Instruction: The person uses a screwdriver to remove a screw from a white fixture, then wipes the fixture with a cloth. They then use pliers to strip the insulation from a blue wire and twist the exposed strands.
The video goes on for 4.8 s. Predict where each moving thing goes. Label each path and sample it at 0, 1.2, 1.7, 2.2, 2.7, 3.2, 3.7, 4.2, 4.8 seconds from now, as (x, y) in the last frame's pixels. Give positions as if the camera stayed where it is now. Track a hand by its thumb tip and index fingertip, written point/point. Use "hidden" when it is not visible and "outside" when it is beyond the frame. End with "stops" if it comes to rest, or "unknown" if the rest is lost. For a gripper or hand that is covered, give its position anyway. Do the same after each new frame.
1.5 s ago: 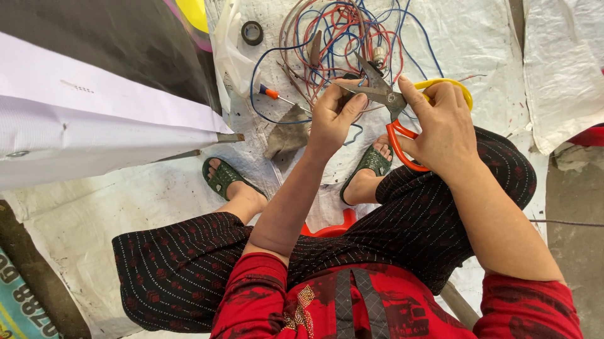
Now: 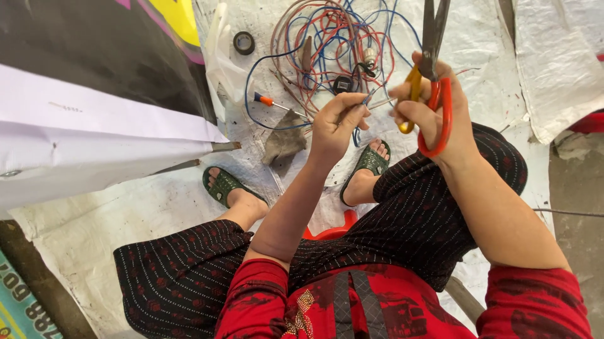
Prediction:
scissors with orange and yellow handles: (429, 77) (393, 100) (373, 104) (375, 101) (368, 101) (370, 106) (386, 89) (369, 100) (376, 93)
blue wire: (364, 102) (362, 110) (334, 101) (336, 91) (330, 94) (335, 90) (336, 91) (335, 100) (335, 92)
left hand: (361, 111)/(364, 100) (360, 108)/(367, 110) (330, 92)/(336, 98) (347, 93)/(346, 79) (342, 94)/(339, 97) (334, 92)/(337, 89) (328, 94)/(335, 82) (331, 96)/(336, 92) (328, 95)/(334, 81)
right hand: (406, 109)/(415, 58) (373, 120)/(402, 55) (364, 149)/(376, 83) (366, 133)/(378, 75) (363, 130)/(373, 76) (362, 136)/(366, 84) (367, 121)/(389, 61) (367, 128)/(370, 76) (366, 124)/(379, 66)

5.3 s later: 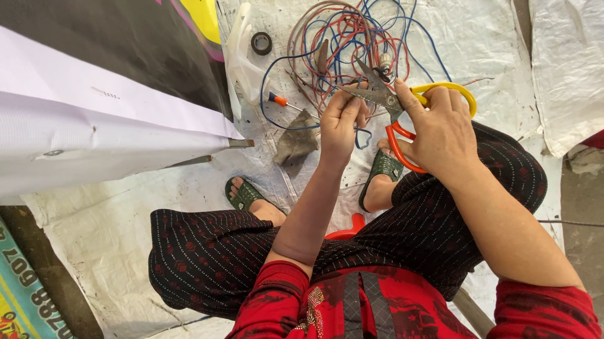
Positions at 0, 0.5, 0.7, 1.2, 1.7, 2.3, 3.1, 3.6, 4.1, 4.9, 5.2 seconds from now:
left hand: (357, 98)/(362, 82) (362, 100)/(365, 89) (360, 100)/(365, 99) (370, 100)/(366, 82) (368, 102)/(366, 107) (368, 102)/(365, 111) (347, 100)/(358, 92) (352, 100)/(361, 90) (366, 105)/(366, 94) (366, 103)/(363, 88) (365, 103)/(363, 88)
right hand: (384, 143)/(398, 81) (383, 138)/(395, 82) (382, 138)/(395, 82) (377, 138)/(396, 81) (381, 139)/(394, 81) (382, 140)/(392, 83) (390, 130)/(392, 88) (378, 139)/(389, 80) (383, 133)/(390, 83) (377, 138)/(393, 78) (378, 136)/(390, 80)

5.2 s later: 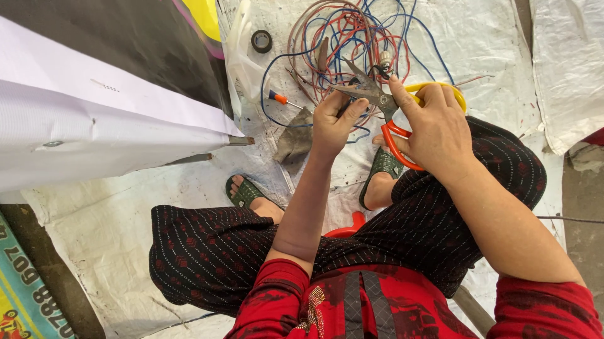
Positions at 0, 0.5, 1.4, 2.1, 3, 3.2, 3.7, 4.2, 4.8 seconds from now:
scissors with orange and yellow handles: (390, 105) (390, 107) (391, 102) (390, 109) (390, 102) (389, 105) (389, 111) (429, 90) (420, 89)
blue wire: (352, 102) (356, 101) (357, 102) (357, 100) (355, 104) (355, 103) (357, 101) (370, 99) (393, 110)
left hand: (365, 102)/(363, 87) (364, 102)/(362, 101) (355, 98)/(360, 96) (354, 98)/(360, 96) (354, 100)/(362, 94) (353, 99)/(361, 90) (350, 99)/(357, 90) (368, 103)/(376, 96) (390, 119)/(391, 113)
right hand: (377, 136)/(390, 79) (387, 130)/(389, 86) (381, 134)/(396, 76) (381, 136)/(389, 89) (380, 134)/(393, 74) (378, 132)/(390, 82) (378, 142)/(386, 93) (409, 116)/(420, 65) (407, 114)/(417, 69)

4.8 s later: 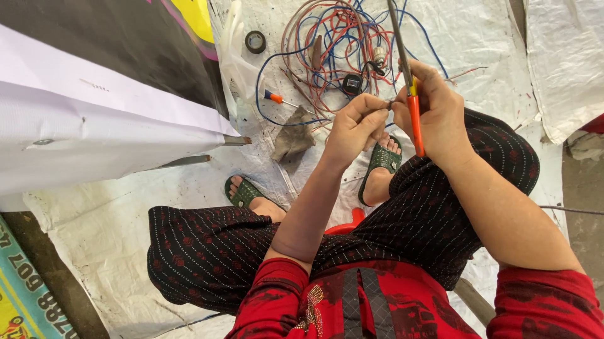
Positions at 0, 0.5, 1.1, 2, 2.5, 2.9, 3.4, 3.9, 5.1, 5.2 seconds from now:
scissors with orange and yellow handles: (411, 85) (409, 86) (410, 87) (399, 96) (379, 106) (376, 107) (383, 101) (372, 112) (390, 95) (389, 95)
blue wire: (384, 106) (383, 106) (382, 108) (352, 96) (350, 98) (351, 97) (344, 96) (349, 96) (342, 97) (341, 95)
left hand: (382, 115)/(383, 110) (380, 111)/(381, 105) (373, 104)/(378, 98) (356, 95)/(349, 81) (352, 95)/(345, 84) (355, 94)/(346, 84) (333, 88)/(330, 84) (341, 91)/(335, 86) (340, 88)/(343, 80) (337, 89)/(341, 76)
right hand: (399, 110)/(406, 65) (396, 110)/(405, 63) (395, 112)/(406, 59) (376, 128)/(395, 74) (360, 148)/(379, 86) (367, 143)/(375, 99) (381, 118)/(380, 101) (369, 141)/(367, 108) (368, 135)/(394, 72) (373, 132)/(390, 77)

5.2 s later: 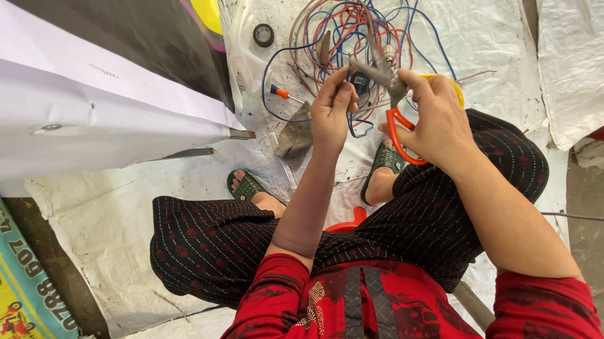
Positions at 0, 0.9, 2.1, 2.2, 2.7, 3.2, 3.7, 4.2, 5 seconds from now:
scissors with orange and yellow handles: (399, 92) (387, 101) (393, 101) (393, 101) (411, 88) (393, 101) (437, 71) (430, 70) (420, 77)
blue wire: (350, 90) (350, 94) (351, 94) (351, 95) (355, 87) (355, 94) (372, 94) (390, 105) (371, 95)
left hand: (346, 84)/(351, 72) (359, 91)/(358, 83) (365, 92)/(363, 95) (365, 92)/(363, 96) (354, 91)/(359, 78) (356, 90)/(358, 80) (367, 96)/(376, 87) (381, 112)/(390, 109) (366, 101)/(374, 93)
right hand: (381, 130)/(400, 74) (379, 132)/(392, 79) (388, 129)/(397, 77) (388, 129)/(398, 78) (390, 123)/(417, 66) (386, 130)/(399, 77) (417, 103)/(423, 59) (412, 105)/(415, 63) (425, 86)/(402, 78)

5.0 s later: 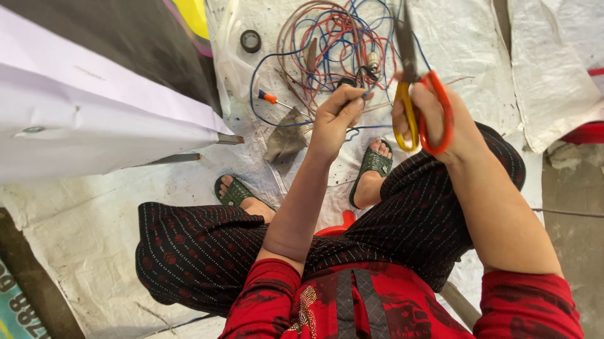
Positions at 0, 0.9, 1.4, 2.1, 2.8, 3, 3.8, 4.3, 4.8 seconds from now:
scissors with orange and yellow handles: (412, 79) (384, 107) (399, 95) (378, 111) (377, 112) (376, 112) (388, 100) (377, 108) (379, 107)
blue wire: (363, 97) (349, 90) (346, 92) (324, 93) (337, 91) (344, 92) stops
left hand: (359, 102)/(366, 95) (349, 93)/(351, 86) (343, 93)/(346, 84) (328, 79)/(310, 107) (330, 78)/(340, 86) (342, 83)/(349, 92) (338, 82)/(347, 87) (348, 84)/(355, 93) (344, 83)/(353, 89)
right hand: (417, 87)/(394, 80) (408, 98)/(384, 139) (406, 104)/(384, 89) (378, 133)/(378, 104) (370, 139)/(374, 101) (368, 141)/(374, 102) (398, 105)/(383, 121) (375, 133)/(374, 105) (368, 139)/(376, 94)

